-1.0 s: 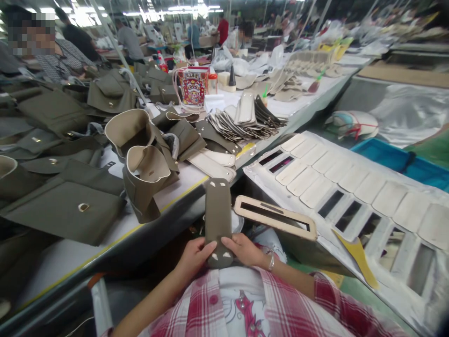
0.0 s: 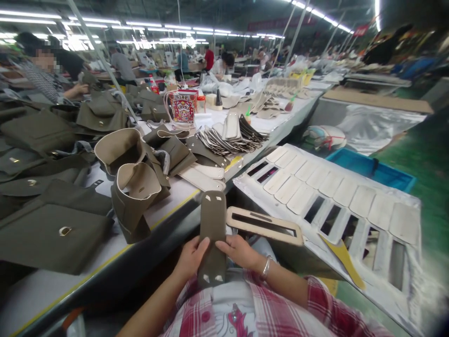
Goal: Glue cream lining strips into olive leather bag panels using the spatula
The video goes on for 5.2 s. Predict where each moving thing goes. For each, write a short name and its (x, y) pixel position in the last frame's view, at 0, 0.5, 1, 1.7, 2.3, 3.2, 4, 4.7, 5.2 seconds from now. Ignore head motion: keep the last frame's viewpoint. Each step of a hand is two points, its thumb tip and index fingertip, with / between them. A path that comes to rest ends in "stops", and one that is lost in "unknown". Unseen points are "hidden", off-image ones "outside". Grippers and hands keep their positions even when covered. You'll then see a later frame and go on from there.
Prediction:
left hand: (208, 240)/(211, 244) (212, 236)/(211, 244) (207, 222)/(210, 226) (207, 225)/(211, 228) (215, 228)/(218, 232) (209, 229)/(211, 235) (213, 205)/(219, 200) (208, 199)/(216, 197) (201, 193)/(214, 197)

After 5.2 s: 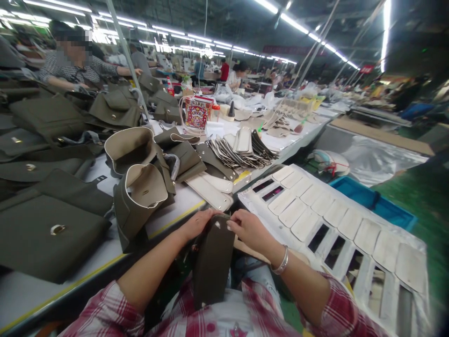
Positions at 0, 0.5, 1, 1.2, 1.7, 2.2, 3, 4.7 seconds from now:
olive leather bag piece with studded base panel: (213, 259) (214, 259) (219, 261) (220, 262) (219, 266) (220, 269) (217, 272) (210, 268)
left hand: (213, 211)/(224, 216) (224, 226)/(225, 217) (226, 223)/(225, 219) (225, 224)/(225, 220) (228, 224)/(228, 219) (226, 226)/(225, 224) (224, 228)/(224, 226) (214, 253)/(212, 248)
right hand: (230, 223)/(233, 227) (229, 223)/(232, 228) (235, 225)/(237, 230) (234, 225)/(239, 224) (232, 224)/(237, 234) (222, 251)/(235, 253) (219, 249)/(231, 259) unknown

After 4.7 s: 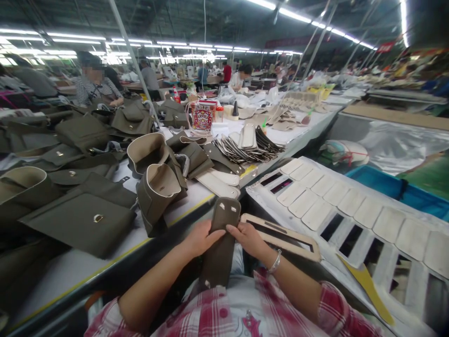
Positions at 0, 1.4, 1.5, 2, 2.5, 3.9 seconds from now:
olive leather bag piece with studded base panel: (220, 242) (228, 244) (228, 243) (234, 246) (231, 246) (225, 245)
left hand: (223, 230)/(222, 228) (218, 222)/(220, 225) (219, 224)/(222, 227) (225, 224)/(225, 230) (223, 224)/(226, 225) (215, 205)/(216, 215)

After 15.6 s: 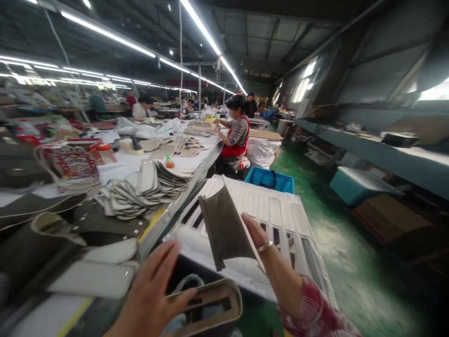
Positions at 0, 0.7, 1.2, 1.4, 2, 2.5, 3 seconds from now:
olive bag body with slotted cream base frame: (203, 311) (203, 311) outside outside outside (154, 330) (176, 329)
cream lining strip with olive divider: (230, 227) (180, 283) (181, 280) (186, 293) (172, 324) (166, 317) (185, 318)
right hand: (240, 213)/(230, 219) (206, 306)/(201, 258) (205, 312)/(201, 264) (208, 321)/(198, 271) outside/(181, 307) outside/(183, 307) (240, 310)/(227, 287)

